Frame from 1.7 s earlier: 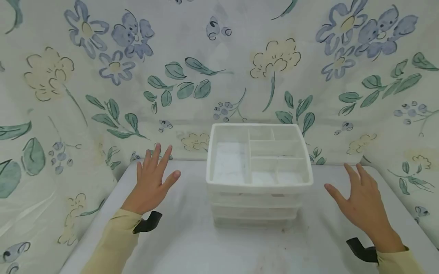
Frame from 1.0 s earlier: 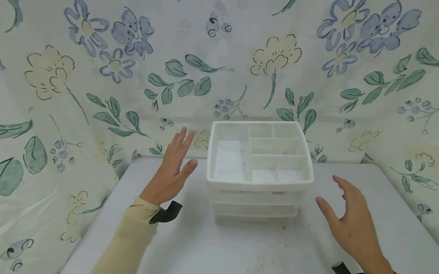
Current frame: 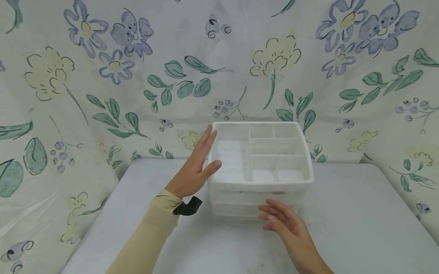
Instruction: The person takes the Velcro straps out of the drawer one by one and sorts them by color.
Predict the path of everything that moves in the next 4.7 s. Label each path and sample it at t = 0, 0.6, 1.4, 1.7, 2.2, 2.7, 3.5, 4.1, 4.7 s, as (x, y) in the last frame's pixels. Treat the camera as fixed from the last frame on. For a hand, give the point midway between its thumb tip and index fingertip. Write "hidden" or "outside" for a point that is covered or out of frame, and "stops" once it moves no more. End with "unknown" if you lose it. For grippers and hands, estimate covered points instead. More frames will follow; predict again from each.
clear plastic drawer: (257, 196) (257, 197) (257, 200) (258, 203) (258, 208) (259, 211) (260, 215) stops
right hand: (255, 205) (246, 199) (244, 207) (245, 213) (246, 222) (247, 230) (247, 242) (248, 247) (248, 250)

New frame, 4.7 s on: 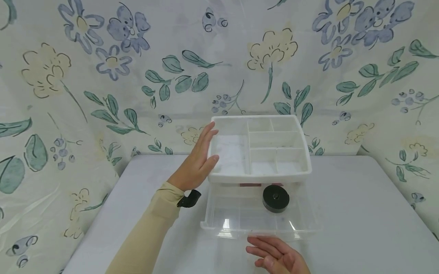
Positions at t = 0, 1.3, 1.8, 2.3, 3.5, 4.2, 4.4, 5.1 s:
right hand: (247, 241) (262, 265) (275, 249) (275, 217) (260, 199) stops

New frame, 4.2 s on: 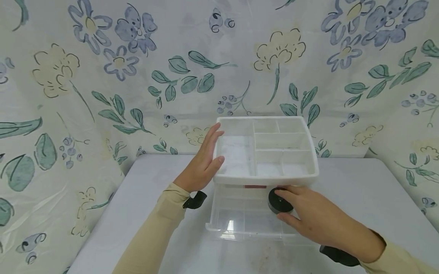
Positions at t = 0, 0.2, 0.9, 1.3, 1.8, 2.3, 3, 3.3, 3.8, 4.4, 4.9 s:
large black Velcro roll: (281, 200) (282, 200) (281, 202) (280, 203) (281, 202) (291, 199) (307, 198) (316, 195) (333, 191) (336, 183) (331, 180)
right hand: (263, 204) (264, 203) (265, 204) (263, 205) (265, 203) (275, 201) (293, 201) (302, 196) (319, 191) (323, 184) (318, 181)

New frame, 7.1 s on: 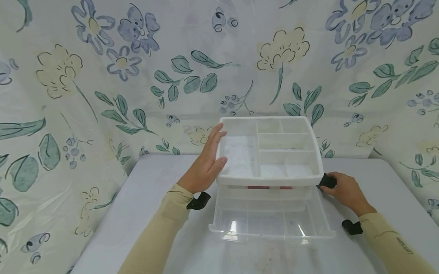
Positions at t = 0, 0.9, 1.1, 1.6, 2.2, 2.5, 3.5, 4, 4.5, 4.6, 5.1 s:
right hand: (313, 182) (313, 182) (314, 182) (318, 178) (323, 171) (320, 173) (272, 203) (262, 203) (255, 198) stops

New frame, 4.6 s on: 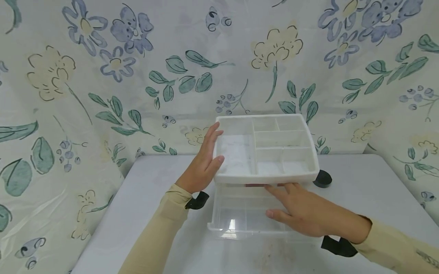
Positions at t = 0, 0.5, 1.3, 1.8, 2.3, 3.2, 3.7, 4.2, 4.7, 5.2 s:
small black Velcro roll: hidden hidden (268, 186) (268, 194) (274, 202) (280, 202) (287, 198) (298, 193) (308, 186) (320, 182)
right hand: (252, 194) (250, 195) (250, 197) (253, 201) (261, 206) (267, 204) (274, 198) (286, 194) (296, 187) (307, 184)

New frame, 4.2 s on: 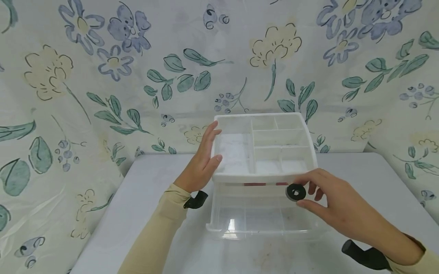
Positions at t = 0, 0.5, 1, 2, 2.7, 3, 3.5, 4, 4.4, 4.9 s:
small black Velcro roll: (296, 192) (307, 185) (318, 181) (331, 173) (334, 164) (336, 164) (337, 166) (337, 168) (337, 170) (339, 175)
right hand: (285, 194) (294, 187) (305, 183) (318, 173) (323, 163) (325, 163) (326, 164) (326, 168) (327, 170) (329, 175)

